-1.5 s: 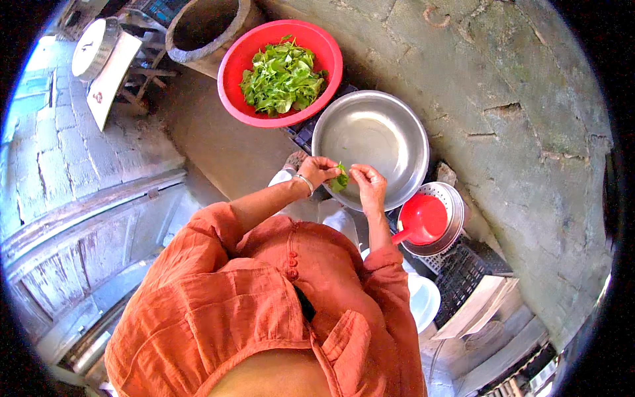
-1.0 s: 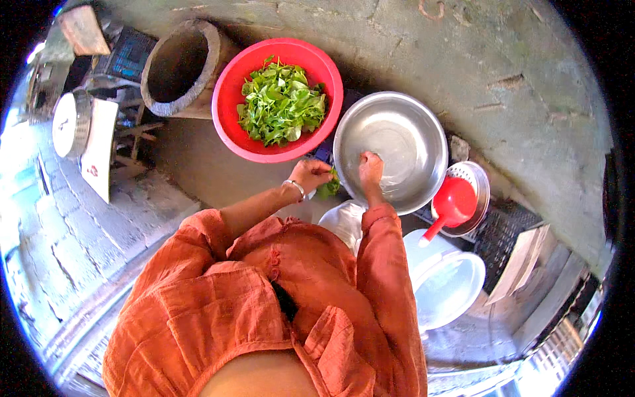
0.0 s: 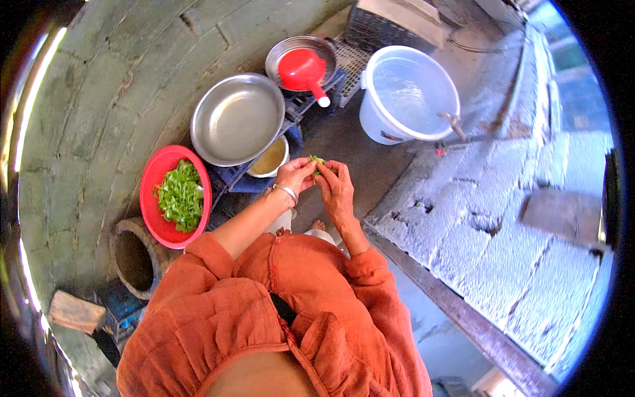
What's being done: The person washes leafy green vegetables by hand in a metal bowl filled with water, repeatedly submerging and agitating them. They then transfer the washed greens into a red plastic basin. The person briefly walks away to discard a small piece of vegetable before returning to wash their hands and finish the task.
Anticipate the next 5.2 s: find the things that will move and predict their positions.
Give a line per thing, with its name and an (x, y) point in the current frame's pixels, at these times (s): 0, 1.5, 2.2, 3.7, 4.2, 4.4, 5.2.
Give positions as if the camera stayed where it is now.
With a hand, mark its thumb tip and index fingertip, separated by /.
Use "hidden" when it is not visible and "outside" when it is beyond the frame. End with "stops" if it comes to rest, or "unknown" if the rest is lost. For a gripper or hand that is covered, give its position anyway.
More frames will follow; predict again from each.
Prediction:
small green vegetable leaf: (316, 163) (413, 341) (438, 357) (520, 251) hidden hidden hidden
left hand: (313, 162)/(316, 160) (413, 340)/(415, 339) (441, 352)/(443, 351) (515, 255)/(514, 253) (511, 254)/(509, 252) (511, 251)/(509, 249) (464, 315)/(463, 311)
right hand: (319, 177)/(321, 165) (413, 343)/(417, 341) (437, 359)/(440, 357) (521, 252)/(522, 251) (518, 180)/(516, 178) (525, 176)/(523, 171) (476, 261)/(476, 261)

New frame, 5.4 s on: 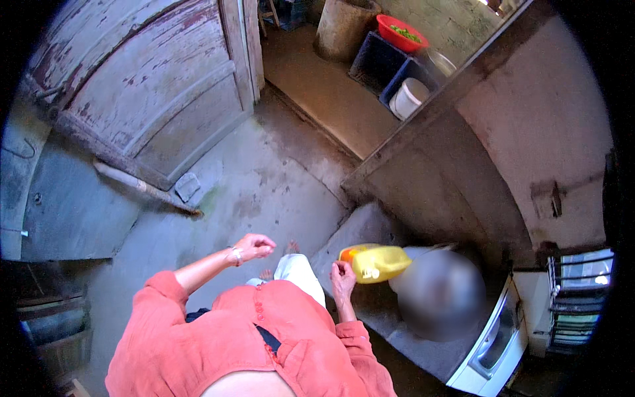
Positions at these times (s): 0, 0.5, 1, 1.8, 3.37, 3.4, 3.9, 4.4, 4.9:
left hand: (271, 249)/(274, 248) (269, 141)/(270, 145) (305, 67)/(307, 70) (387, 46)/(387, 52) (435, 75)/(433, 70) (434, 77)/(433, 71) (429, 84)/(429, 79) (426, 65)/(424, 54) (424, 68)/(416, 59)
right hand: (334, 264)/(334, 264) (344, 107)/(335, 105) (369, 70)/(366, 70) (441, 70)/(431, 65) (439, 81)/(446, 81) (438, 82)/(446, 82) (432, 83)/(439, 82) (440, 91)/(446, 91) (420, 65)/(427, 66)

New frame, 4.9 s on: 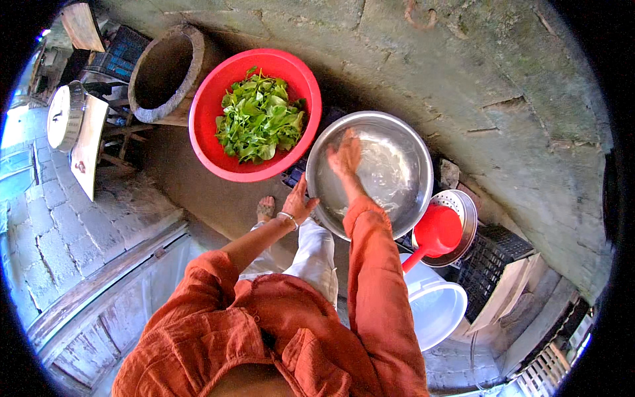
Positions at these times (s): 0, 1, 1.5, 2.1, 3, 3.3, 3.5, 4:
large stainless steel bowl: (370, 176) (373, 180) (371, 194) (204, 110) (114, 56) (108, 61) (140, 61) (146, 78)
left hand: (316, 203)/(303, 173) (322, 191)/(314, 187) (308, 202)/(307, 201) (162, 132)/(169, 141) (168, 95)/(168, 98) (165, 99)/(185, 94) (166, 109)/(191, 104) (172, 129)/(192, 123)
right hand: (330, 146)/(352, 131) (427, 179)/(433, 184) (448, 181)/(455, 183) (323, 65)/(336, 65) (96, 26)/(104, 18) (98, 23)/(103, 6) (236, 77)/(252, 46) (282, 161)/(289, 157)

